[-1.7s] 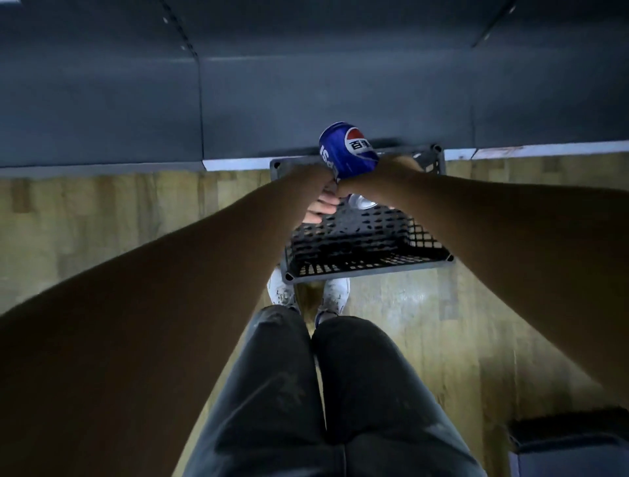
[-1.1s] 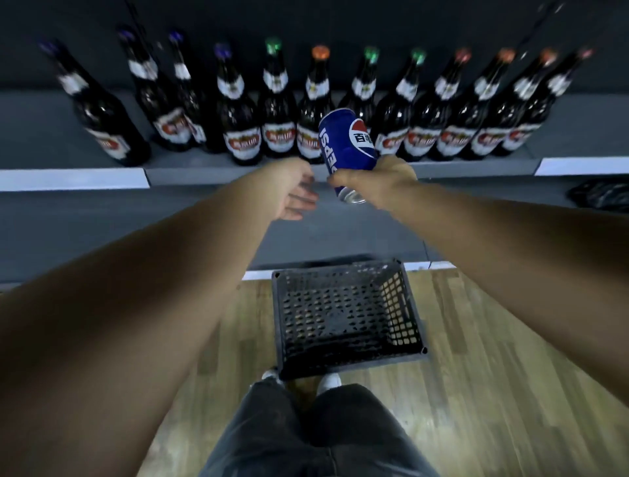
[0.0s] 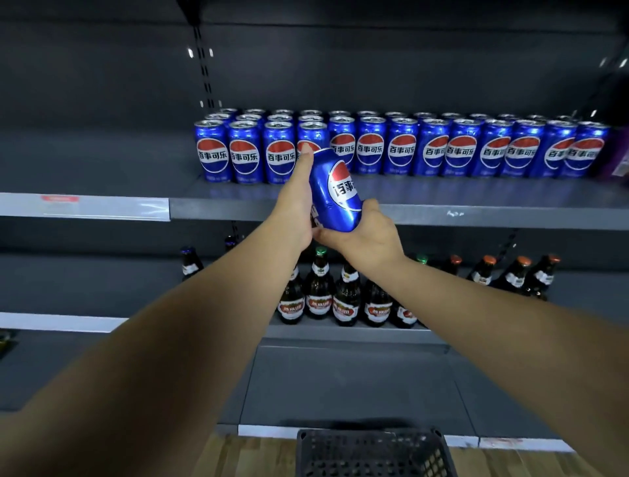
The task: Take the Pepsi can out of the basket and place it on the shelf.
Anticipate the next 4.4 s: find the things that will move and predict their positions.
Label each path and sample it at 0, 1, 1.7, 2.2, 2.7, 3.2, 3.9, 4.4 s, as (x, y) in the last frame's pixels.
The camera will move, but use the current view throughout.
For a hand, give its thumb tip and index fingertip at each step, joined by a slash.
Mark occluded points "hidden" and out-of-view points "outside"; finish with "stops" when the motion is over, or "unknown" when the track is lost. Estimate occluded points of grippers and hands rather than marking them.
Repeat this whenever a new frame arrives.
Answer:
blue Pepsi can: (335, 190) (331, 210) (339, 159) (351, 159) (352, 155) (340, 144) stops
left hand: (313, 145)/(334, 171) (329, 152)/(340, 169) (312, 168)/(316, 170) (324, 175)/(328, 178) (331, 181)/(335, 184) (286, 145)/(289, 152) (209, 128)/(212, 104) (212, 138)/(214, 110)
right hand: (311, 229)/(349, 215) (329, 249)/(323, 220) (316, 182)/(343, 160) (331, 180)/(355, 161) (337, 176)/(352, 166) (316, 159)/(317, 152) (231, 134)/(246, 117) (238, 139)/(242, 107)

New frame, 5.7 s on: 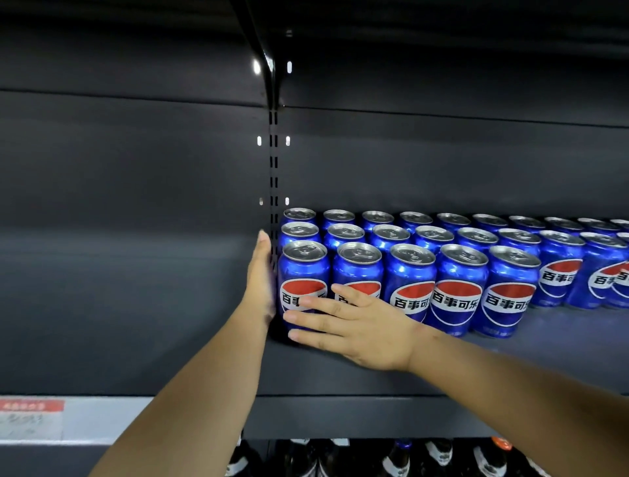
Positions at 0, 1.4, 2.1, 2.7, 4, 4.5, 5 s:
blue Pepsi can: (303, 282) (299, 310) (346, 367) stops
blue Pepsi can: (358, 280) (357, 300) (367, 307) (397, 339) stops
blue Pepsi can: (410, 282) (410, 282) (407, 294) (411, 297) (410, 299) (406, 291) (407, 292)
blue Pepsi can: (457, 289) (457, 289) (457, 289) (457, 289) (460, 300) (458, 297) (468, 298)
left hand: (272, 228)/(313, 240) (319, 292)/(322, 237) (361, 277)/(366, 232) (373, 284)/(377, 227) (416, 276)/(426, 240) (397, 305)/(407, 235) (405, 309)/(419, 218)
right hand: (328, 321)/(292, 310) (356, 285)/(337, 238) (396, 283)/(388, 241) (411, 263)/(425, 208) (447, 279)/(441, 252) (457, 299)/(433, 233) (460, 302)/(438, 229)

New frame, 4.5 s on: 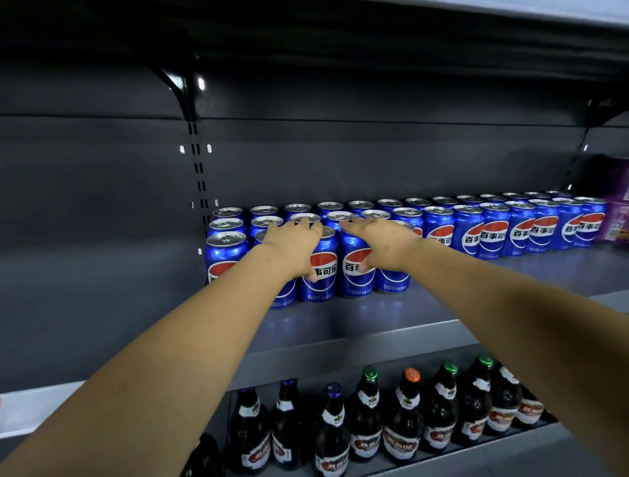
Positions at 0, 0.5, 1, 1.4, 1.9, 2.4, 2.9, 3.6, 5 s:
blue Pepsi can: (393, 271) (393, 271) (404, 263) (400, 263) (400, 264) (401, 262) (399, 257) (398, 250) (398, 250)
blue Pepsi can: (225, 259) (225, 259) (231, 278) (231, 277) (231, 279) (231, 273) stops
left hand: (314, 277)/(318, 220) (317, 278)/(323, 204) (244, 281)/(250, 223) (243, 279)/(250, 221) (243, 281)/(250, 215) (249, 285)/(188, 231) (250, 292)/(214, 272) (271, 264)/(263, 223) (261, 271)/(260, 226)
right hand: (360, 266)/(339, 216) (362, 268)/(339, 211) (402, 250)/(387, 217) (403, 249)/(387, 220) (392, 245)/(388, 223) (386, 275)/(425, 236) (390, 273)/(414, 256) (281, 257)/(276, 220) (276, 268)/(271, 245)

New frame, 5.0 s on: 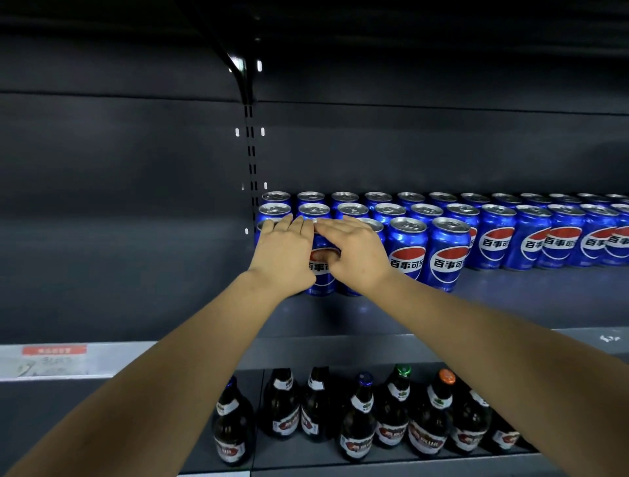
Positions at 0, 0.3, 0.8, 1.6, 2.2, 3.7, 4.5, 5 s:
blue Pepsi can: (529, 238) (529, 238) (529, 238) (529, 238) (529, 238) (529, 238) (545, 247) (523, 241)
left hand: (306, 259)/(308, 214) (308, 260)/(308, 217) (313, 257)/(309, 219) (308, 260)/(310, 208) (382, 286)/(381, 227) (551, 293)/(526, 240) (509, 247)/(505, 199) (499, 203)/(489, 182)
right hand: (321, 257)/(316, 234) (321, 253)/(312, 224) (325, 249)/(310, 215) (318, 252)/(311, 216) (407, 297)/(396, 241) (572, 294)/(546, 252) (551, 236)/(541, 221) (502, 218)/(494, 208)

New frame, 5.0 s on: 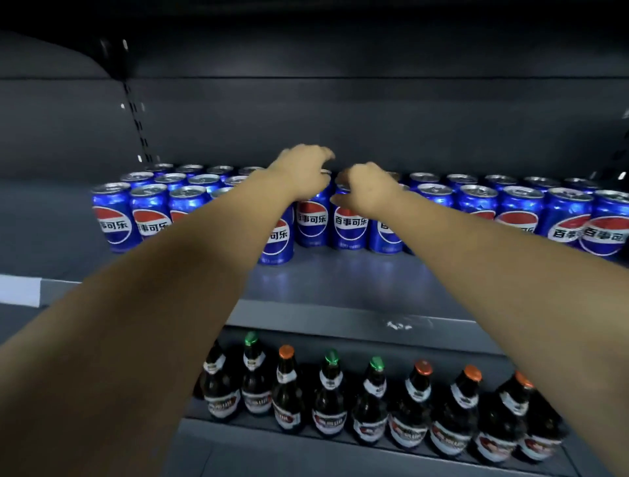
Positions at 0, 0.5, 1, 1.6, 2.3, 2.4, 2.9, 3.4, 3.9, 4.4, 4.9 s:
blue Pepsi can: (478, 202) (478, 202) (478, 202) (478, 202) (478, 202) (478, 202) (478, 202) (478, 202) (478, 202) (478, 202) (484, 216)
left hand: (324, 174)/(329, 153) (311, 198)/(308, 185) (321, 196)/(324, 176) (319, 196)/(319, 180) (322, 182)/(323, 154) (342, 183)/(344, 159) (405, 203)/(402, 190) (399, 203)/(402, 182) (398, 207)/(404, 182) (395, 209)/(402, 182) (393, 211)/(400, 184)
right hand: (333, 191)/(341, 182) (345, 198)/(344, 187) (344, 200)/(346, 194) (345, 198)/(341, 182) (404, 183)/(389, 172) (428, 187)/(413, 179) (427, 202)/(436, 198) (433, 204)/(427, 188) (434, 207)/(426, 184) (443, 210)/(427, 183) (436, 205)/(430, 183)

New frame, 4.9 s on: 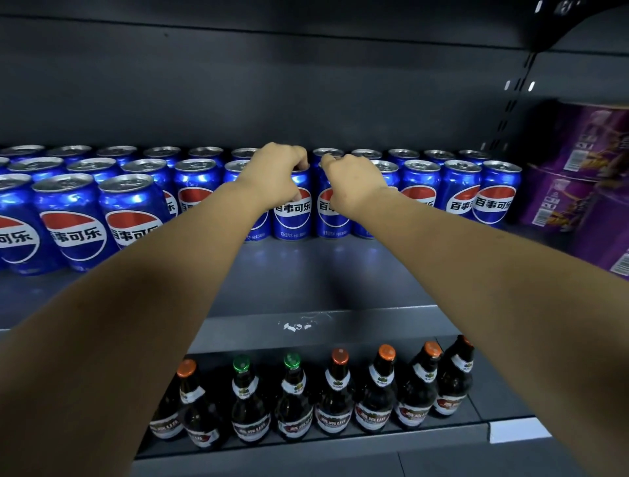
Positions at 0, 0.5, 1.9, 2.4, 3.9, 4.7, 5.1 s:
blue Pepsi can: (377, 205) (386, 210) (397, 201) (413, 205) (430, 182) stops
blue Pepsi can: (420, 185) (420, 185) (419, 197) (423, 200) stops
left hand: (294, 193)/(301, 162) (331, 182)/(326, 140) (372, 167)/(389, 159) (408, 170)/(402, 159) (457, 166)/(454, 166) (479, 232)/(515, 202) (478, 230)/(517, 202)
right hand: (339, 184)/(331, 159) (368, 183)/(368, 144) (414, 178)/(411, 162) (418, 165)/(420, 146) (492, 174)/(486, 163) (506, 176)/(473, 190) (515, 159)/(477, 176)

